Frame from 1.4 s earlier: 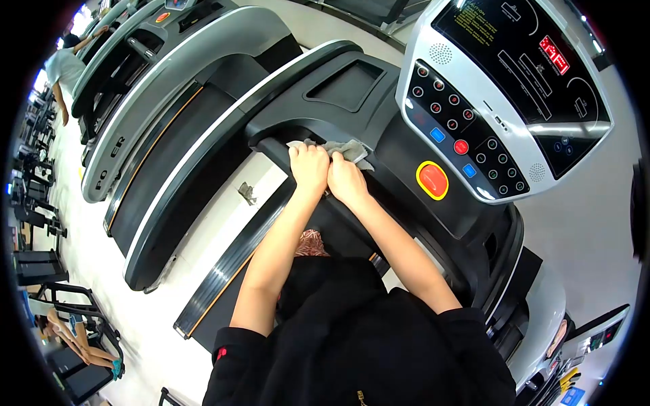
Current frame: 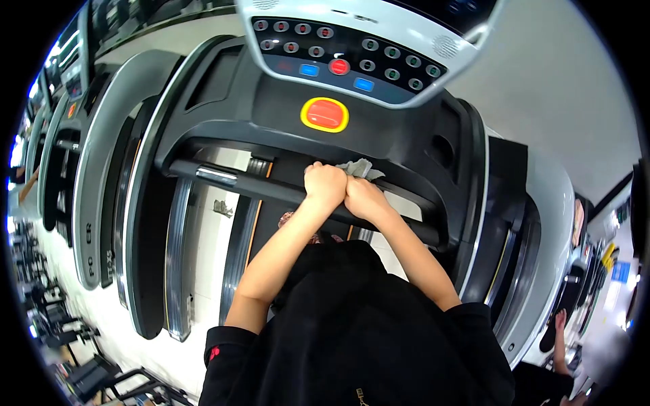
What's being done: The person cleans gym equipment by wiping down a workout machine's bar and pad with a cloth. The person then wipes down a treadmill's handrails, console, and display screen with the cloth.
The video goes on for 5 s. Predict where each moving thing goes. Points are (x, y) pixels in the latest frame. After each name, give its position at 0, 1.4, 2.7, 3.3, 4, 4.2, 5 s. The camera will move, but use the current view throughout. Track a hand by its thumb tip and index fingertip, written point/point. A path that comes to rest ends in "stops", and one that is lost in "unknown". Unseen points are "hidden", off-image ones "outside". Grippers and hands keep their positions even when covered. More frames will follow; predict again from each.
grey cleaning cloth: (354, 171) (314, 141) (451, 219) (460, 219) (459, 200) (461, 195) (446, 181)
left hand: (336, 180)/(331, 181) (305, 155)/(301, 159) (456, 235)/(455, 229) (459, 222)/(453, 218) (460, 202)/(456, 202) (464, 193)/(459, 191) (440, 182)/(434, 181)
right hand: (347, 191)/(345, 186) (314, 154)/(316, 156) (464, 236)/(460, 233) (465, 229)/(469, 225) (477, 197)/(477, 203) (485, 189)/(483, 202) (441, 188)/(442, 203)

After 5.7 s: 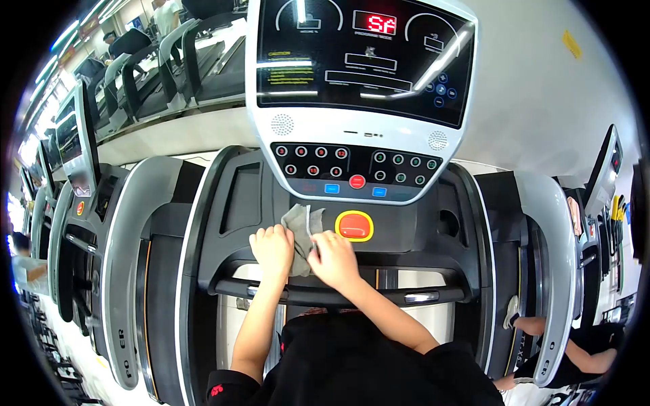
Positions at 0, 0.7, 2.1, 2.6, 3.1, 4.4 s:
grey cleaning cloth: (302, 235) (292, 222) (365, 211) (421, 245) (420, 304) (399, 233)
left hand: (288, 231)/(282, 237) (289, 214)/(282, 216) (357, 205)/(363, 202) (422, 269)/(433, 261) (431, 333)/(441, 328) (394, 247)/(395, 227)
right hand: (316, 251)/(317, 241) (296, 240)/(300, 227) (391, 223)/(386, 214) (433, 264)/(435, 260) (431, 320)/(438, 309) (398, 251)/(401, 229)

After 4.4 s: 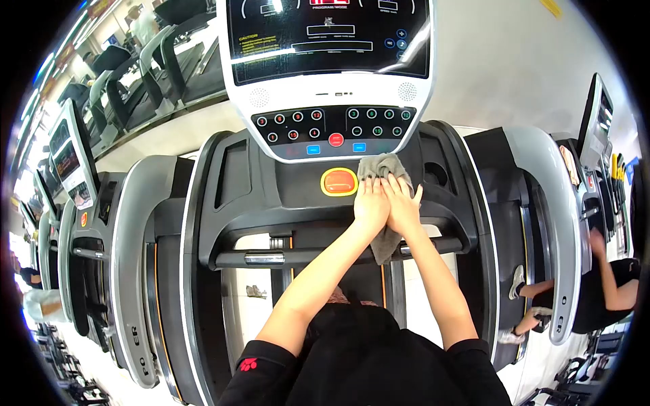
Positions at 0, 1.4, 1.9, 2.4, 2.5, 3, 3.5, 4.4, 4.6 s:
grey cleaning cloth: (384, 185) (385, 183) (385, 184) (388, 178) (396, 173) (428, 85) (424, 82) (439, 112) (424, 90)
left hand: (380, 198)/(379, 179) (382, 209)/(380, 190) (382, 210)/(383, 191) (387, 205)/(388, 196) (391, 190)/(395, 180) (424, 89)/(423, 85) (427, 83)/(424, 86) (436, 118)/(435, 101) (430, 107)/(421, 90)
right hand: (385, 202)/(385, 180) (381, 214)/(386, 191) (381, 215)/(390, 193) (392, 205)/(394, 191) (398, 189)/(401, 181) (425, 82)/(433, 79) (426, 81)/(430, 83) (433, 122)/(440, 105) (417, 101)/(424, 82)

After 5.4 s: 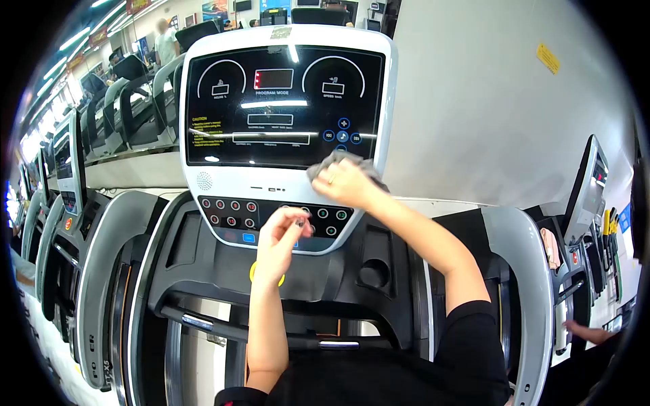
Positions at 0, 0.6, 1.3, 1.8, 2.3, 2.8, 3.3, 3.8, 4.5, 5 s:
grey cleaning cloth: (348, 165) (281, 104) (242, 73) (183, 65) (396, 58) (411, 218) (355, 143) (198, 247) (239, 194) (235, 28)
left hand: (299, 225)/(304, 215) (236, 192)/(239, 188) (129, 182)/(132, 185) (118, 201)/(121, 207) (131, 217)/(130, 225) (132, 216)/(132, 225) (126, 198)/(130, 208) (181, 221)/(187, 228) (189, 201)/(194, 203) (155, 196)/(157, 194)
right hand: (325, 183)/(324, 180) (286, 120)/(287, 108) (250, 55)/(257, 50) (193, 48)/(194, 39) (352, 41)/(367, 38) (400, 170)/(420, 158) (347, 133)/(348, 127) (176, 251)/(170, 243) (226, 199)/(265, 175) (218, 34)/(227, 26)

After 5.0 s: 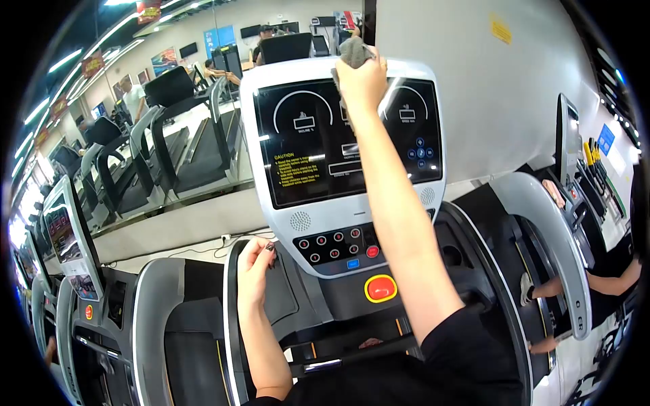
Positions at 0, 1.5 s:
grey cleaning cloth: (351, 58) (459, 92)
left hand: (276, 247)/(279, 244) (278, 277)/(275, 282)
right hand: (332, 61)/(336, 54) (444, 86)/(443, 87)

